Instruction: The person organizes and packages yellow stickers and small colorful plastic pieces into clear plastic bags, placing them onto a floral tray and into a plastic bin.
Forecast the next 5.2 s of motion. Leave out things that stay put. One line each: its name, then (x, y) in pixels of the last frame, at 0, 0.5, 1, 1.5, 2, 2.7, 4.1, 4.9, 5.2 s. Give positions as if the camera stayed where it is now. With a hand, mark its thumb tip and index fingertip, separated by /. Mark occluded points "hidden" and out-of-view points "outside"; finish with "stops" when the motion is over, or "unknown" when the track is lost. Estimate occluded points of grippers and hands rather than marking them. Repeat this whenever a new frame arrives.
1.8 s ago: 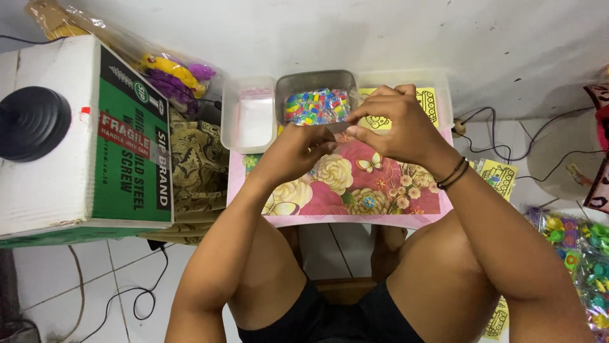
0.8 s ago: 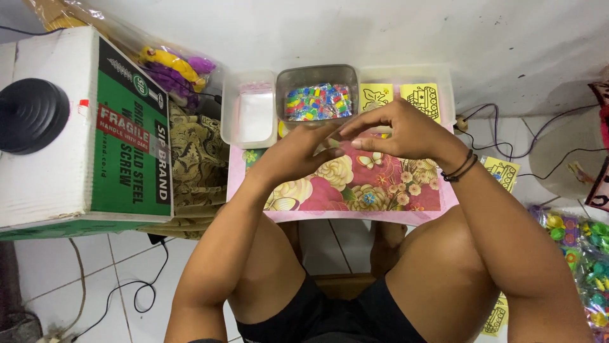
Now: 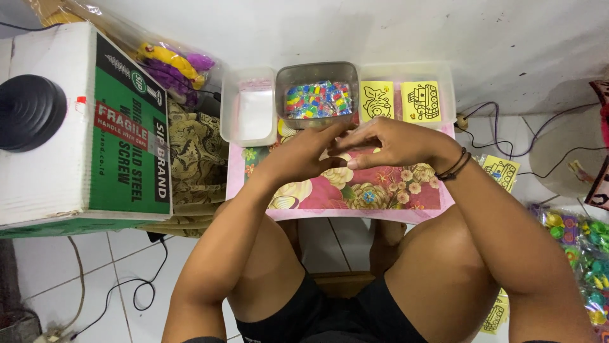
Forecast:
clear plastic bag: (344, 143) (353, 140) (350, 138) (346, 112) (347, 108) (336, 106) (324, 120) (317, 146) (317, 143)
yellow tank picture card: (421, 101) (421, 101) (421, 101) (421, 101) (421, 101) (422, 97) (351, 75) (351, 92) (350, 92)
left hand: (341, 164)/(350, 131) (344, 169)/(358, 124) (343, 165)/(360, 119) (337, 149)/(337, 99) (331, 147)/(335, 102) (322, 144)/(324, 99) (316, 143)/(319, 105) (302, 111)/(328, 117) (296, 106)/(329, 119)
right hand: (347, 167)/(338, 154) (349, 177)/(335, 155) (347, 166)/(334, 150) (411, 76)/(408, 78) (414, 116)/(414, 95) (420, 112)/(419, 91) (393, 60)/(379, 45) (391, 68)/(390, 39) (387, 72)/(389, 42)

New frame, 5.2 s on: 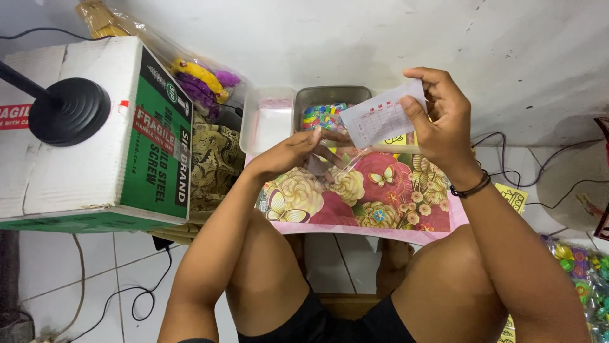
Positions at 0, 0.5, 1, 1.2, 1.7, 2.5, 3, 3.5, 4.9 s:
clear plastic bag: (333, 159) (325, 166) (332, 169) (333, 169) (337, 169) (353, 128) (347, 124) (345, 126) (352, 130)
yellow tank picture card: (383, 114) (376, 118) (366, 135) (365, 138) (359, 148) (353, 130) (346, 133) (344, 137) (347, 142)
left hand: (317, 124)/(345, 138) (320, 128)/(344, 145) (331, 152)/(344, 165) (332, 157)/(342, 165) (334, 163)/(343, 160) (332, 144)/(323, 138) (332, 138)/(325, 134) (336, 138)/(330, 135) (336, 160)/(340, 140)
right hand: (405, 98)/(408, 72) (397, 104)/(398, 80) (383, 119)/(380, 93) (377, 122)/(371, 96) (368, 146)/(351, 119) (379, 130)/(368, 121) (368, 130)/(365, 107) (360, 139)/(362, 111) (371, 135)/(372, 121)

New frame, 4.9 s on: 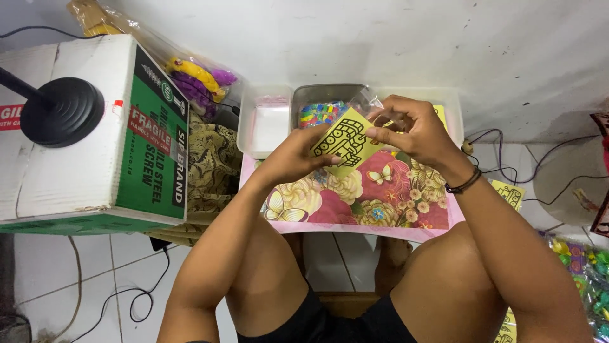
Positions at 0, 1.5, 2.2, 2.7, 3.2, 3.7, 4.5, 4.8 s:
clear plastic bag: (352, 129) (350, 133) (351, 139) (349, 133) (353, 113) (352, 106) (348, 105) (326, 91)
yellow tank picture card: (347, 142) (345, 146) (341, 149) (336, 144) (331, 117) (333, 110) (335, 109) (306, 96)
left hand: (336, 160)/(340, 139) (339, 163)/(342, 137) (335, 168)/(340, 137) (327, 158)/(325, 128) (307, 114)/(309, 118) (304, 107)/(304, 105) (319, 116)/(316, 96) (289, 103)/(282, 83)
right hand: (371, 134)/(372, 120) (368, 125)/(371, 123) (366, 140)/(367, 131) (372, 124)/(373, 123) (379, 107)/(378, 106) (393, 99)/(393, 92) (384, 97)/(382, 102) (405, 88)/(398, 92)

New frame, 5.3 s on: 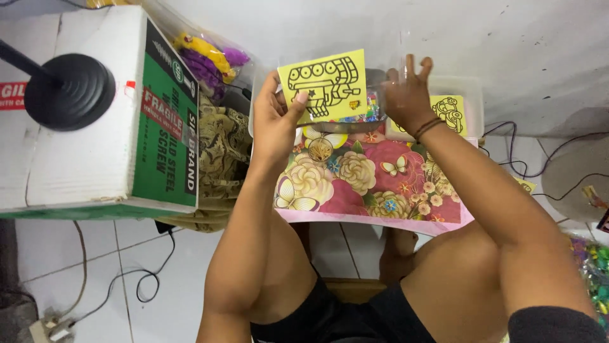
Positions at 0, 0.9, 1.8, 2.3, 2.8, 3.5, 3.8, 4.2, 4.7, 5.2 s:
clear plastic bag: (343, 82) (336, 80) (328, 85) (344, 107) (360, 125) (372, 131) (377, 136) (386, 144) stops
yellow tank picture card: (323, 88) (320, 85) (310, 89) (326, 112) (341, 130) (354, 135) (360, 139) (366, 146) stops
strip of colorful pieces: hidden hidden (408, 96) (420, 107) (409, 122) (399, 123) (391, 128) (377, 137) (384, 160) (378, 142)
left hand: (306, 96)/(300, 74) (303, 92)/(296, 72) (293, 96)/(286, 72) (306, 110)/(303, 92) (322, 126)/(321, 100) (337, 126)/(339, 112) (341, 129)/(344, 118) (356, 138)/(355, 125) (353, 133)/(353, 123) (353, 134)/(353, 125)
right hand: (389, 84)/(390, 94) (358, 97)/(364, 88) (411, 101)/(405, 93) (422, 105)/(419, 95) (417, 119)/(417, 108) (398, 126)/(410, 110) (390, 129)/(411, 96) (379, 138)/(390, 137) (386, 143)/(391, 137) (387, 143)/(391, 139)

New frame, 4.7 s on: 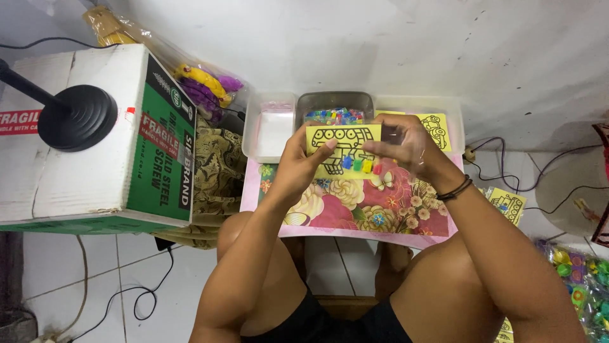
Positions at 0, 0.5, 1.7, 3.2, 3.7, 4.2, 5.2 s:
clear plastic bag: (362, 149) (361, 150) (367, 150) (336, 115) (336, 117) (335, 118) (324, 115)
yellow tank picture card: (344, 152) (342, 152) (349, 152) (322, 119) (322, 121) (320, 121) (309, 119)
strip of colorful pieces: (362, 166) (356, 149) (339, 139) (308, 105) (308, 107) (307, 107) (293, 103)
left hand: (332, 141)/(332, 132) (332, 142)/(332, 135) (336, 142)/(339, 143) (302, 113)/(313, 110) (304, 116)/(314, 112) (303, 114)/(315, 110) (284, 113)/(292, 108)
right hand: (362, 149)/(367, 144) (364, 149)/(368, 146) (351, 136)/(358, 138) (331, 178)/(319, 174) (328, 174)/(321, 173) (333, 163)/(322, 163) (394, 113)/(400, 104)

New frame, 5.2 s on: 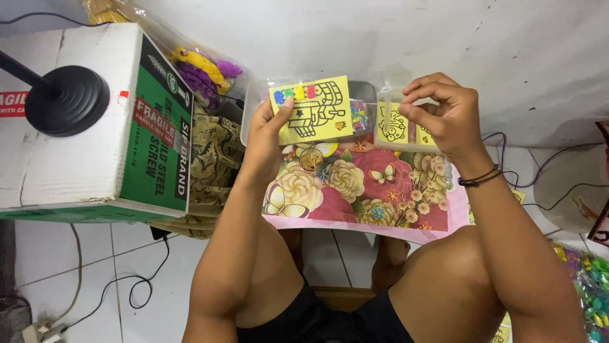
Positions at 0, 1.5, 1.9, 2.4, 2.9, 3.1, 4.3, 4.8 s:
clear plastic bag: (326, 107) (355, 124) (355, 126) (326, 94) (368, 118) (363, 140) (357, 126) (359, 140)
yellow tank picture card: (311, 111) (336, 127) (338, 128) (313, 107) (365, 128) (364, 149) (357, 128) (360, 141)
strip of colorful pieces: (295, 93) (320, 113) (322, 113) (292, 105) (349, 138) (353, 157) hidden (353, 154)
small thin wooden stick: (404, 103) (366, 131) (358, 139) hidden hidden hidden hidden hidden
left hand: (285, 104)/(294, 99) (336, 139)/(325, 117) (337, 140)/(325, 117) (317, 121)/(299, 110) (334, 117)/(300, 84) (343, 123)/(323, 91) (331, 116)/(334, 118) (342, 129)/(344, 104)
right hand: (400, 107)/(406, 98) (375, 137)/(374, 126) (383, 131)/(367, 137) (375, 120)/(377, 83) (398, 117)/(411, 59) (388, 134)/(389, 73) (383, 114)/(379, 115) (383, 116)/(380, 122)

